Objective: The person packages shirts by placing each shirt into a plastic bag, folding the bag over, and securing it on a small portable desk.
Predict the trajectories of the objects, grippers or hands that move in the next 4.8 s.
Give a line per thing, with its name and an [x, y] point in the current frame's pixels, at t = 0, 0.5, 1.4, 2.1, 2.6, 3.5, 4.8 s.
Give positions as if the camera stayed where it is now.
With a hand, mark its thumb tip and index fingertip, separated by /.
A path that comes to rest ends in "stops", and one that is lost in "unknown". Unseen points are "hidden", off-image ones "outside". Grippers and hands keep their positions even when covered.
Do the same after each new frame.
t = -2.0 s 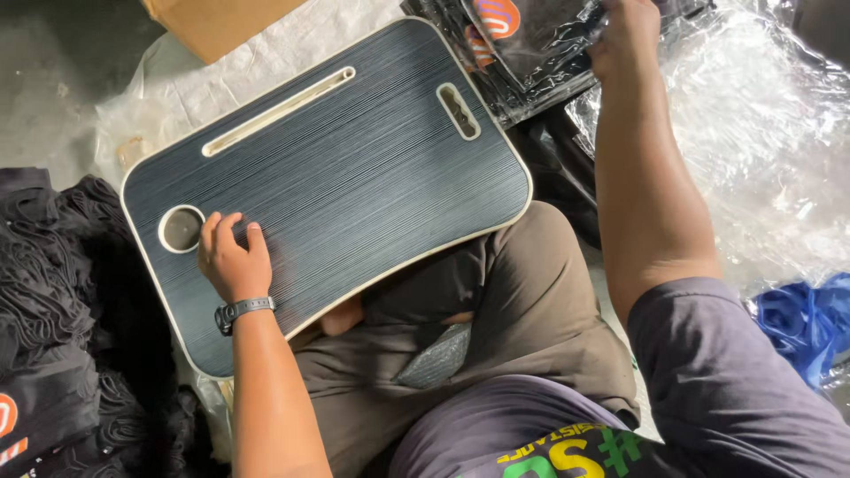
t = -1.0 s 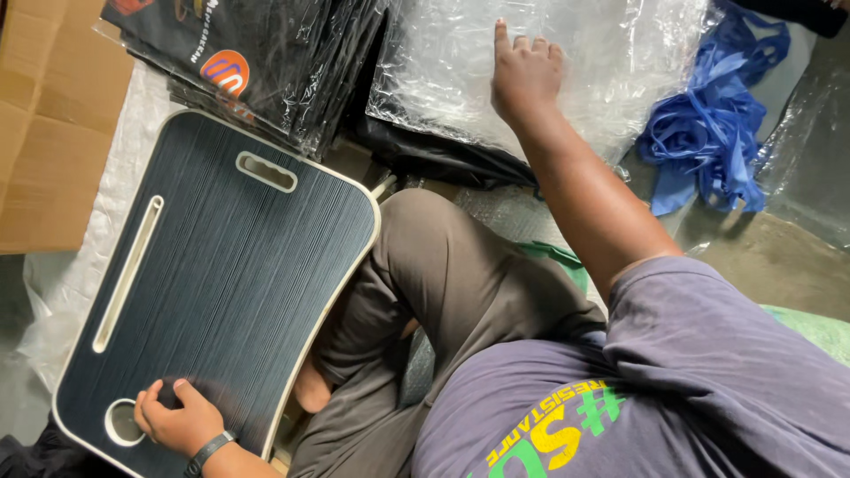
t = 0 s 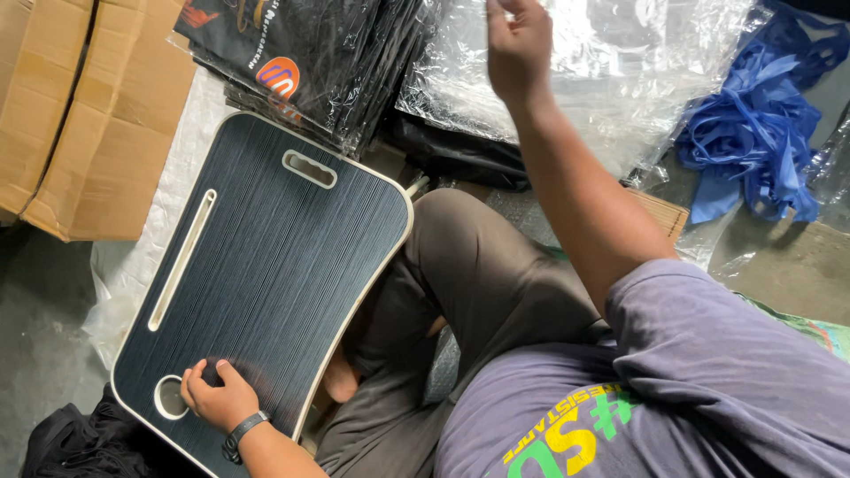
clear plastic bag: [558, 66] [243, 287] [236, 330] [244, 332] [244, 326] [252, 319] [287, 311]
left hand: [219, 363]/[203, 362] [171, 419]/[165, 396] [226, 336]/[190, 328] [230, 334]/[193, 328] [230, 333]/[192, 327] [215, 380]/[186, 367] [221, 376]/[188, 369]
right hand: outside [251, 374]/[233, 343] [303, 286]/[296, 257] [298, 285]/[295, 289] [303, 293]/[300, 300] [322, 311]/[298, 303] [403, 394]/[388, 387]

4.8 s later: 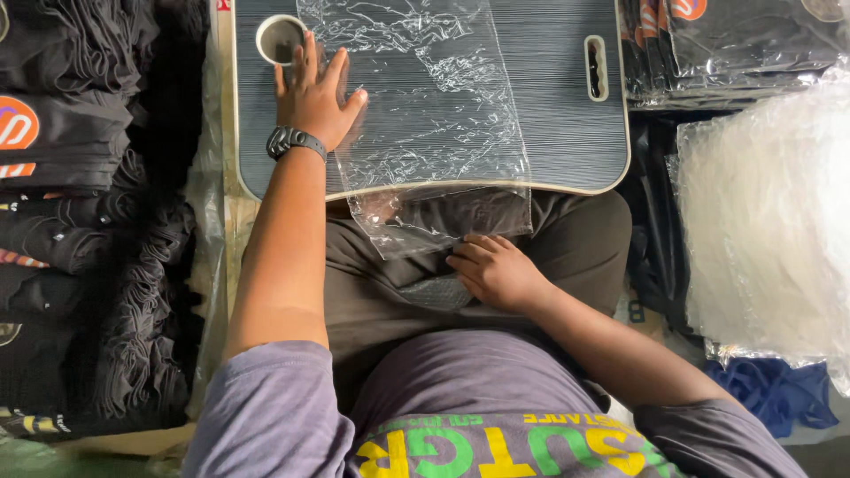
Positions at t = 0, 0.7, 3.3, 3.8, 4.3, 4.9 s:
clear plastic bag: [425, 119] [423, 94] [435, 54] stops
folded black printed shirt: [53, 130] [53, 130] outside outside [275, 283] [677, 326]
left hand: [364, 90]/[344, 49] [386, 111]/[362, 62] unknown
right hand: [457, 276]/[449, 259] [486, 206]/[472, 129] [93, 176]/[37, 147] outside [329, 262]/[292, 241] [588, 327]/[581, 279]

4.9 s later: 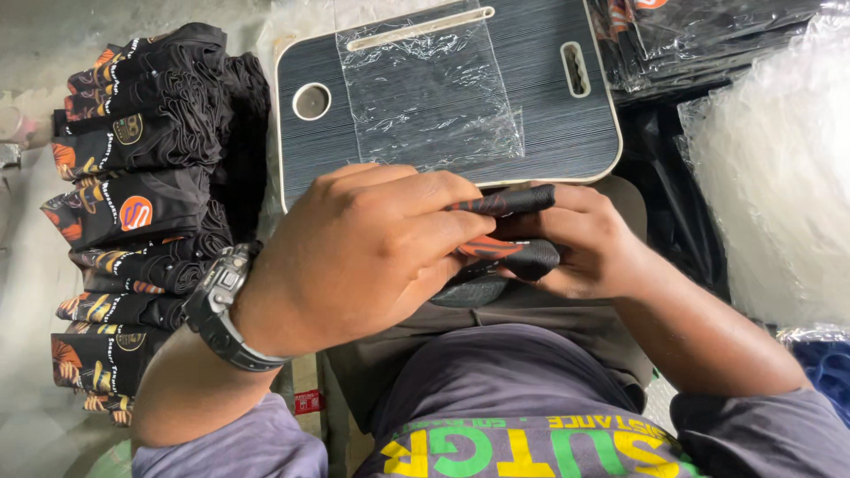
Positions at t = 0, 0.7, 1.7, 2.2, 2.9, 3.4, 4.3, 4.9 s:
clear plastic bag: [428, 90] [432, 108] [438, 87] [437, 90] [540, 123] [466, 117] [461, 128] [456, 126]
folded black printed shirt: [505, 232] [664, 183] [482, 201] [471, 176] [496, 143] [453, 163] [428, 170] [426, 168]
left hand: [468, 248]/[483, 228] [384, 168]/[382, 149] [419, 173]/[418, 139] [498, 254]/[469, 168] [426, 204]/[438, 149] [415, 186]/[452, 166] [364, 119]/[373, 135] [394, 126]/[386, 136]
right hand: [507, 269]/[499, 232] [679, 182]/[682, 177] [493, 194]/[493, 196] [479, 224]/[474, 206] [497, 76]/[491, 83] [444, 148]/[437, 119] [400, 167]/[414, 151] [408, 146]/[391, 151]

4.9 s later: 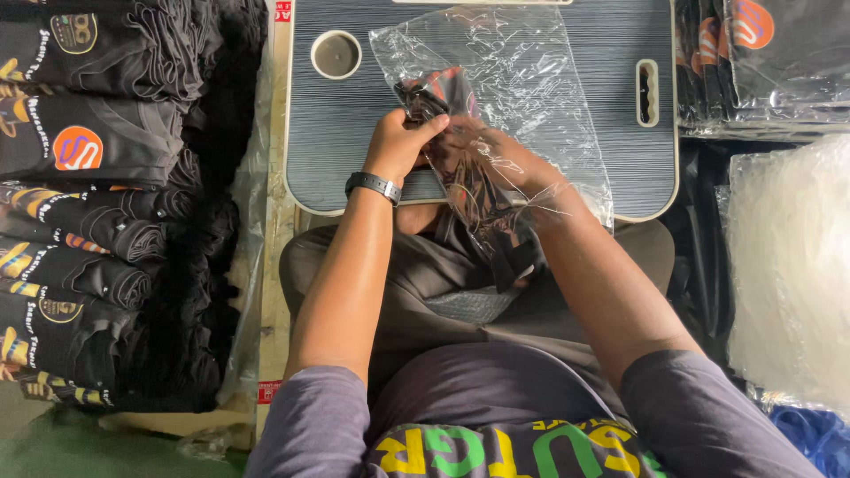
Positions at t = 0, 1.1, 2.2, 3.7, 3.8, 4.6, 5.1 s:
clear plastic bag: [498, 122] [534, 104] [550, 103] [527, 96] [530, 97] [549, 97] [557, 98]
folded black printed shirt: [471, 173] [531, 111] [549, 111] [524, 90] [526, 89] [552, 88] [557, 90]
left hand: [445, 116]/[426, 121] [457, 36]/[432, 10] [469, 202]/[474, 203] [481, 215]/[473, 232] [480, 216]/[479, 232] [451, 220]/[452, 220] [463, 223]/[458, 217]
right hand: [461, 146]/[436, 145] [538, 92]/[544, 51] [487, 211]/[486, 184] [492, 150]/[503, 100] [492, 138]/[501, 88] [510, 223]/[519, 183] [459, 180]/[457, 134]

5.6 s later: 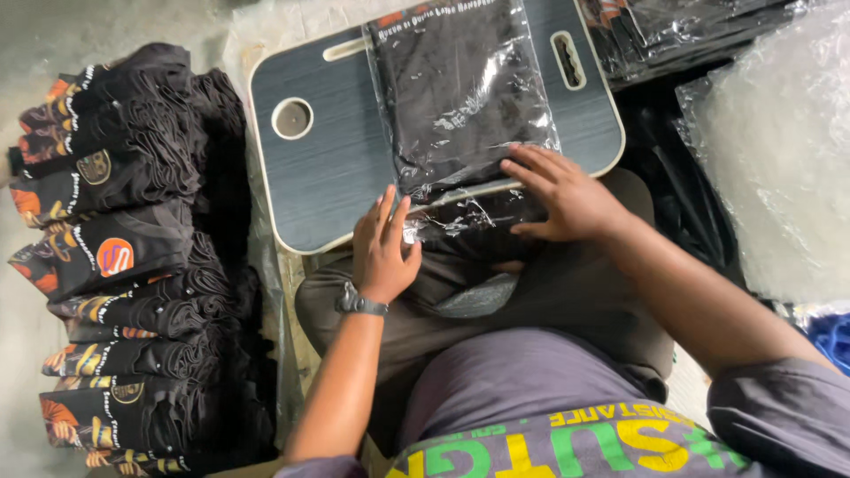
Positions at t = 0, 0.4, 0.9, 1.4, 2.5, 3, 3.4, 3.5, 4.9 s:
clear plastic bag: [461, 106] [462, 105] [460, 98] [455, 97] [464, 80] [467, 99] stops
left hand: [416, 241]/[407, 199] [416, 223]/[419, 202] [407, 187]/[404, 191] [408, 179]/[405, 169] [418, 153]/[405, 127] [453, 63]/[427, 33] stops
right hand: [511, 231]/[502, 173] [556, 200]/[546, 165] [562, 152]/[560, 147] [550, 151]/[545, 107] [508, 139]/[537, 90] [465, 43]/[479, 3] [462, 44]/[477, 6] [462, 44]/[477, 6] [461, 123]/[463, 82]

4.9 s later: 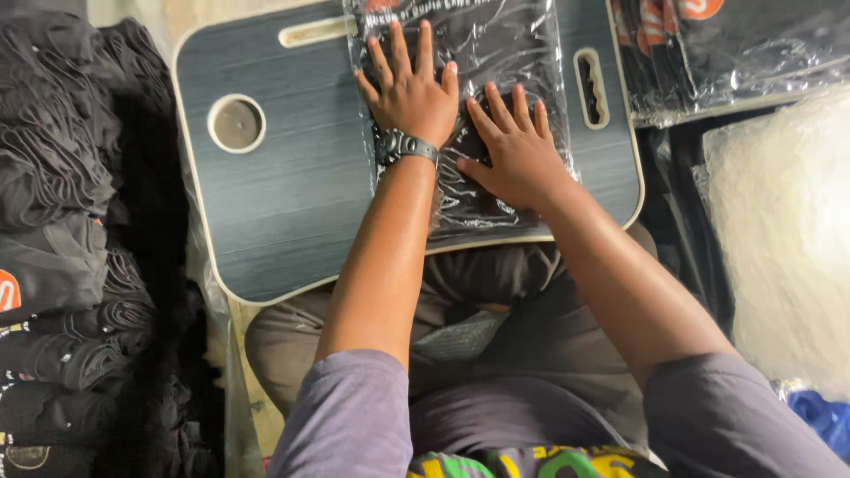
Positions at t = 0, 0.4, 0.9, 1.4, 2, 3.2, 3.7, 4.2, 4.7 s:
clear plastic bag: [465, 109] [460, 109] [460, 117] [454, 154] [502, 232] outside [815, 16] [771, 29] [830, 7]
folded black printed shirt: [465, 109] [460, 109] [460, 117] [454, 154] [503, 232] outside [817, 8] [770, 24] [834, 5]
left hand: [449, 63]/[422, 19] [448, 64]/[423, 20] [440, 250]/[427, 183] [411, 267]/[413, 257] [419, 293]/[382, 269] unknown
right hand: [460, 149]/[466, 94] [455, 50]/outside [456, 47]/outside [556, 267]/[552, 218] [517, 278]/[506, 261] outside [825, 66]/outside [847, 89]/outside outside

